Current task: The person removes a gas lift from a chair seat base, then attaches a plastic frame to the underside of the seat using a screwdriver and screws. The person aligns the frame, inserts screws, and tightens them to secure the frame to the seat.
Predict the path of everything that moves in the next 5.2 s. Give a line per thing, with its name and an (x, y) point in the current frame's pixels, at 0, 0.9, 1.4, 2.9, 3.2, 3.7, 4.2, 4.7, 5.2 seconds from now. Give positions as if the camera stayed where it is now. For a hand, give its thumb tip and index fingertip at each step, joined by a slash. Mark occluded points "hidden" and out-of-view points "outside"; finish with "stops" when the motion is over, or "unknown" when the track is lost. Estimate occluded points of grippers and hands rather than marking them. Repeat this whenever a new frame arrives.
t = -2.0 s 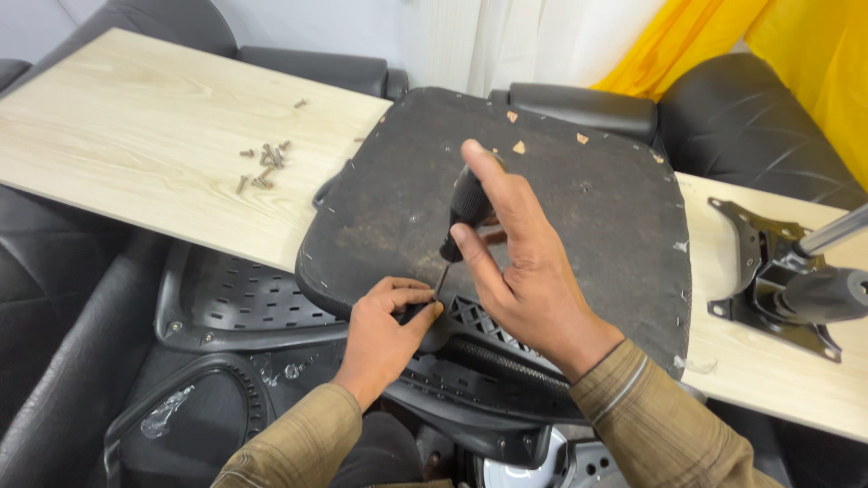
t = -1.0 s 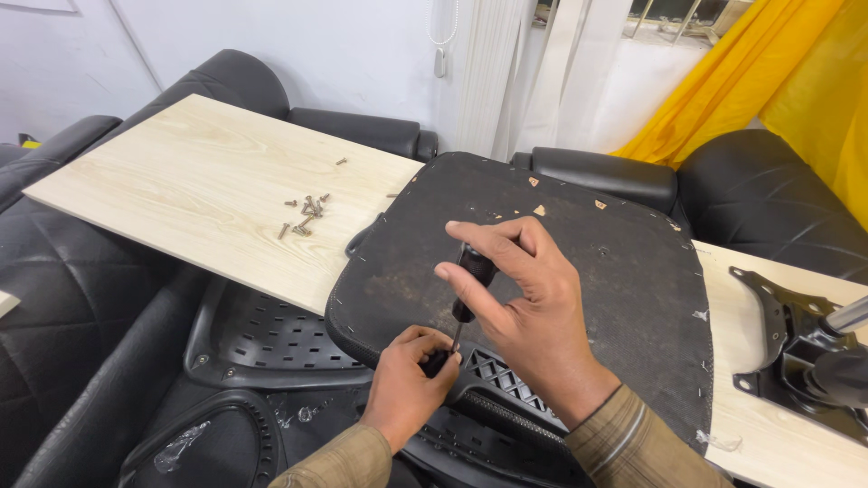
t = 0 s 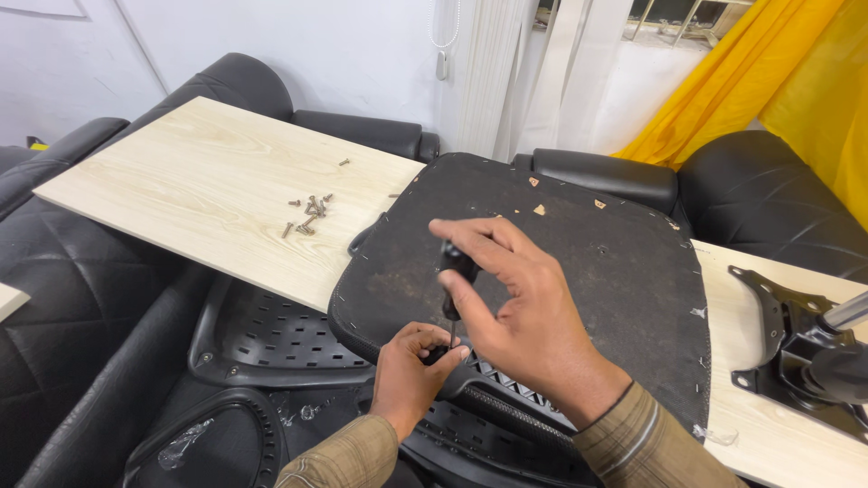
right hand: (451, 284)/(438, 234) (449, 267)/(447, 229) (466, 285)/(455, 237) (459, 304)/(444, 260) (464, 296)/(448, 254) (444, 292)/(444, 250) (453, 277)/(449, 240) (463, 285)/(451, 245) (454, 276)/(453, 232)

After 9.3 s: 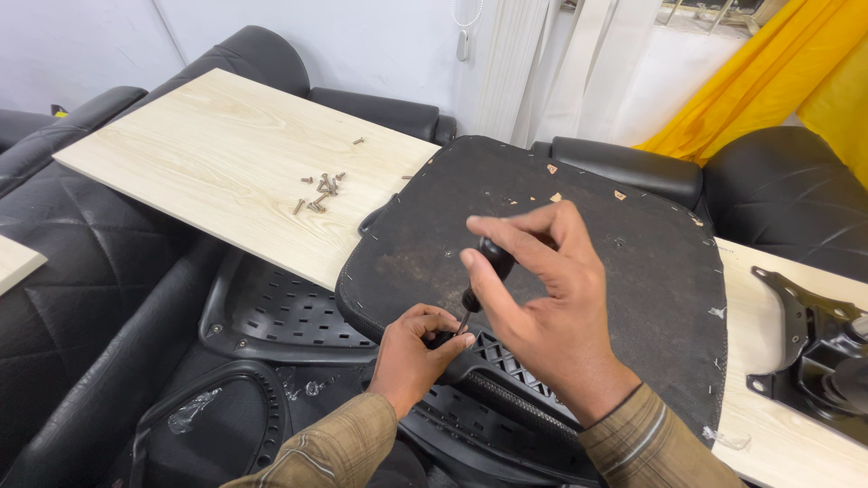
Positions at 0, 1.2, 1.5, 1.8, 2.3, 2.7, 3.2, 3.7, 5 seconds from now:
glossy black-handled screwdriver: (480, 279) (465, 280) (468, 282) (466, 286) (448, 295) (450, 291) (452, 282) (462, 285) (460, 289)
black plastic armrest frame with lattice: (551, 396) (542, 397) (542, 399) (541, 400) (525, 408) (523, 409) (518, 412) (521, 415) (531, 406)
right hand: (471, 261)/(471, 225) (468, 262)/(463, 221) (457, 260)/(458, 224) (456, 262)/(454, 225) (444, 273)/(438, 233) (450, 265)/(446, 227) (462, 265)/(452, 227) (465, 259)/(461, 219) (466, 267)/(457, 226)

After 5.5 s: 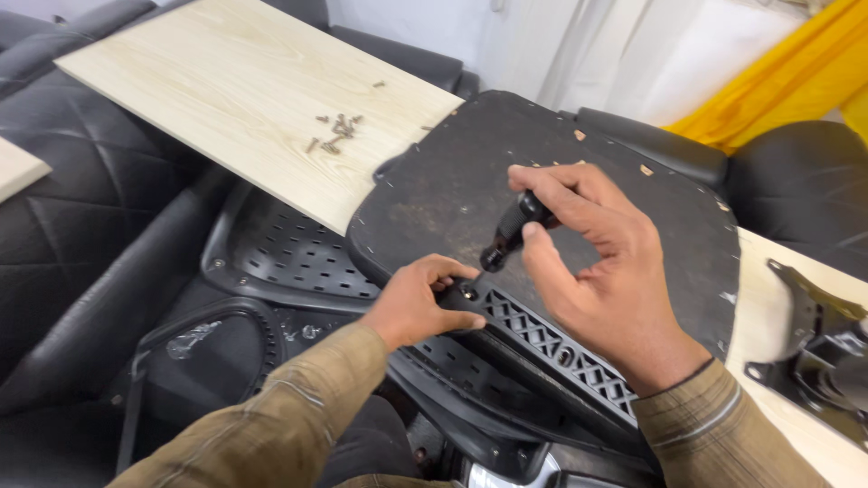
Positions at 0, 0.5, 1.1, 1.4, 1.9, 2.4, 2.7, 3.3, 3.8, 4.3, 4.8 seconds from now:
glossy black-handled screwdriver: (506, 240) (512, 241) (511, 221) (515, 205) (435, 204) (459, 201) (514, 223) (773, 461) (764, 475) (750, 464) (739, 461)
black plastic armrest frame with lattice: (564, 357) (564, 352) (556, 341) (461, 192) (461, 192) (461, 192) (461, 192) (586, 339) (609, 356) (630, 364) (672, 372)
metal screw: (312, 144) (312, 144) (312, 144) (312, 144) (312, 144) (311, 138) (293, 144) (581, 286) (604, 325) (686, 420) hidden
left hand: (481, 327)/(474, 278) (481, 326)/(467, 270) (482, 320)/(463, 269) (421, 238)/(406, 217) (305, 147)/(300, 126) (310, 140)/(293, 137) (293, 147)/(278, 145) (582, 300)/(587, 275) (604, 339)/(612, 321) (687, 422)/(694, 413) (681, 437)/(687, 430)
right hand: (534, 234)/(521, 185) (512, 220)/(519, 178) (504, 232)/(537, 158) (554, 207)/(571, 220) (436, 208)/(420, 217) (446, 209)/(441, 213) (487, 234)/(493, 237) (692, 469)/(722, 446) (681, 477)/(719, 444) (677, 473)/(717, 438) (671, 471)/(708, 440)

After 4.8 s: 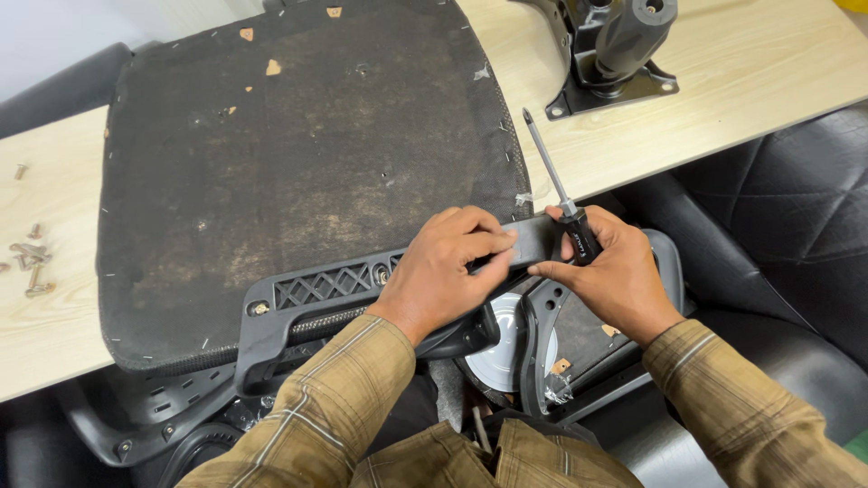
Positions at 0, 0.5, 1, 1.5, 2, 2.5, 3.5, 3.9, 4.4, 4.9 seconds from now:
glossy black-handled screwdriver: (571, 217) (568, 214) (633, 217) (639, 238) (607, 233) (607, 219) (543, 191) (545, 175) (527, 193) (533, 191)
black plastic armrest frame with lattice: (381, 275) (377, 276) (389, 292) (389, 301) (384, 294) (386, 292) (378, 293) stops
metal screw: hidden hidden hidden (512, 244) (509, 250) (515, 249) (503, 253) stops
right hand: (533, 271)/(546, 219) (533, 270)/(545, 219) (641, 277)/(644, 209) (654, 251)/(712, 189) (606, 242)/(652, 183) (599, 225)/(647, 167) (519, 194)/(519, 103) (541, 164)/(536, 57) (527, 196)/(506, 116) (509, 187)/(510, 111)

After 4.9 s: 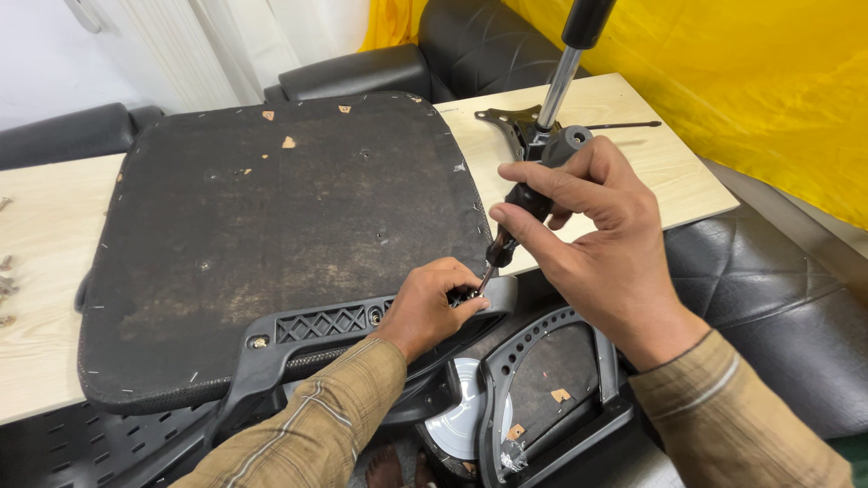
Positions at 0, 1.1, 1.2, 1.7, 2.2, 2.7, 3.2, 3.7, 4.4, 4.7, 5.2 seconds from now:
glossy black-handled screwdriver: (513, 228) (515, 223) (517, 228) (442, 201) (337, 227) (339, 220) (331, 224) stops
matte black-handled screwdriver: (83, 291) (83, 291) (83, 291) (83, 291) (119, 259) (73, 276) (260, 220) (561, 243) (582, 230) (581, 229) (553, 207)
metal screw: (476, 293) (481, 291) (481, 291) (493, 300) stops
left hand: (488, 305)/(482, 291) (489, 303)/(481, 293) (489, 302)/(482, 292) (321, 251)/(315, 242) (127, 276)/(121, 280) (91, 319)/(77, 330) (320, 279)/(341, 301) (453, 298)/(445, 271) (503, 309)/(494, 300) stops
right hand: (501, 216)/(503, 166) (507, 212)/(503, 168) (498, 206)/(510, 183) (478, 176)/(491, 189) (347, 254)/(381, 240) (364, 256)/(389, 236) (368, 306)/(324, 244) (539, 267)/(558, 230) (550, 265)/(570, 217) (547, 267)/(574, 205) (547, 242)/(563, 164)

